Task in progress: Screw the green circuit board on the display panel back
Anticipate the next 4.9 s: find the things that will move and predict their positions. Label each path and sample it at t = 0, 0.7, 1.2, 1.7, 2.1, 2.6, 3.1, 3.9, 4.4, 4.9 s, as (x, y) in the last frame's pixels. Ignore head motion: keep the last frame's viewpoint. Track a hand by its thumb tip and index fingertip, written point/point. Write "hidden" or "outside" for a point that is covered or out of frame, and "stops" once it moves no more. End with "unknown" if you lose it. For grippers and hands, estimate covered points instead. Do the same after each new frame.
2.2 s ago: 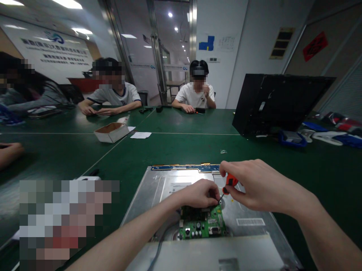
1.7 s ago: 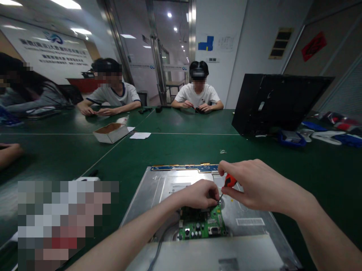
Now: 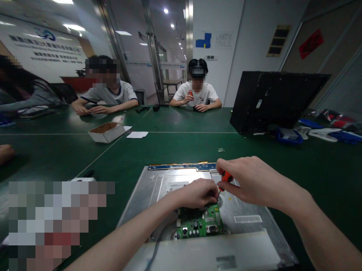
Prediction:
orange and black screwdriver: (225, 179) (226, 179) (227, 177) (225, 179) (225, 179) (226, 178) (228, 176) (240, 170) stops
left hand: (213, 202)/(216, 202) (213, 202)/(218, 201) (213, 202)/(217, 202) (212, 202)/(217, 201) (212, 203)/(216, 201) (212, 202)/(217, 202) (212, 203)/(218, 201) (185, 185)/(185, 184) (207, 214)/(213, 216) (217, 235)/(219, 231)
right hand: (225, 183)/(224, 180) (225, 183)/(223, 180) (224, 180)/(224, 176) (226, 182)/(224, 180) (227, 183)/(224, 181) (222, 182)/(224, 179) (223, 180)/(225, 177) (234, 171)/(238, 168) (237, 171)/(242, 167) (236, 172)/(237, 166)

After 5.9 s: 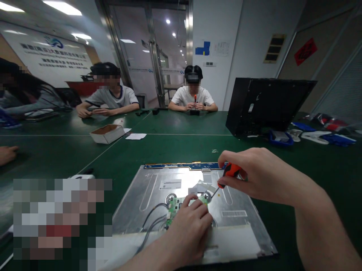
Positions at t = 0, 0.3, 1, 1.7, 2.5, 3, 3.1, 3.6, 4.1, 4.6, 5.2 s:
orange and black screwdriver: (228, 173) (231, 189) (219, 202) (217, 207) (218, 206) (216, 206) (218, 204) stops
left hand: (204, 236)/(209, 231) (205, 233)/(209, 230) (209, 235)/(212, 227) (210, 232)/(214, 223) (210, 232)/(215, 224) (211, 233)/(216, 222) (210, 234)/(216, 222) (211, 234)/(215, 223) (209, 236)/(215, 224) (210, 235)/(216, 223) (211, 233)/(215, 224)
right hand: (223, 179)/(221, 171) (229, 195)/(224, 189) (222, 207)/(221, 207) (219, 210)/(217, 211) (216, 209)/(215, 210) (217, 209)/(214, 210) (216, 206)/(214, 208) (218, 207)/(214, 207) (219, 208)/(213, 206) (219, 208)/(212, 204) (222, 210)/(214, 205)

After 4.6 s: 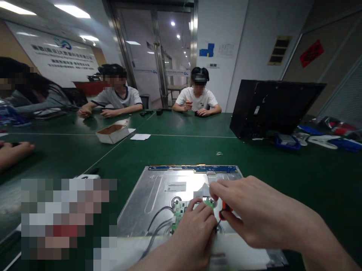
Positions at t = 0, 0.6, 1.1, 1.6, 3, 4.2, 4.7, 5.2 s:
right hand: (225, 214)/(219, 210) (229, 216)/(221, 211) (229, 213)/(221, 209) (224, 207)/(220, 203) (228, 217)/(219, 214) (230, 214)/(220, 209) (231, 212)/(222, 209) (228, 214)/(220, 209)

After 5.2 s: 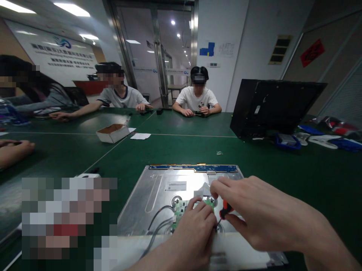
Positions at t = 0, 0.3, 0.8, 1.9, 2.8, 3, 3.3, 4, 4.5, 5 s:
orange and black screwdriver: (226, 209) (226, 203) (225, 201) (225, 207) (227, 204) (224, 209) (225, 202) (225, 204) stops
right hand: (228, 213)/(220, 208) (223, 205)/(219, 200) (224, 205)/(217, 197) (228, 211)/(220, 207) (223, 207)/(218, 200) (228, 215)/(221, 207) (223, 207)/(214, 195) (227, 209)/(220, 201) (226, 208)/(216, 199) (226, 208)/(218, 201)

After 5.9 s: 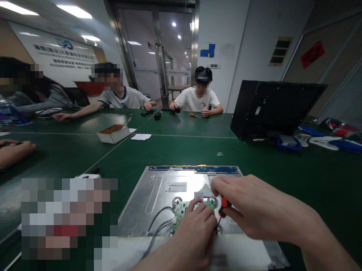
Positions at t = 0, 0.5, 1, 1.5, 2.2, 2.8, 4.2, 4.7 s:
orange and black screwdriver: (224, 205) (225, 205) (224, 205) (223, 207) (229, 213) (226, 208) (229, 211) (227, 206)
left hand: (213, 239)/(218, 232) (212, 241)/(219, 231) (214, 241)/(218, 231) (216, 240)/(220, 230) (214, 240)/(220, 231) (214, 243)/(219, 231) (217, 246)/(222, 232) (217, 246)/(224, 229)
right hand: (228, 211)/(221, 206) (227, 211)/(221, 204) (226, 211)/(218, 202) (228, 215)/(217, 208) (237, 221)/(223, 211) (231, 212)/(222, 204) (229, 211)/(226, 200) (225, 208)/(223, 195)

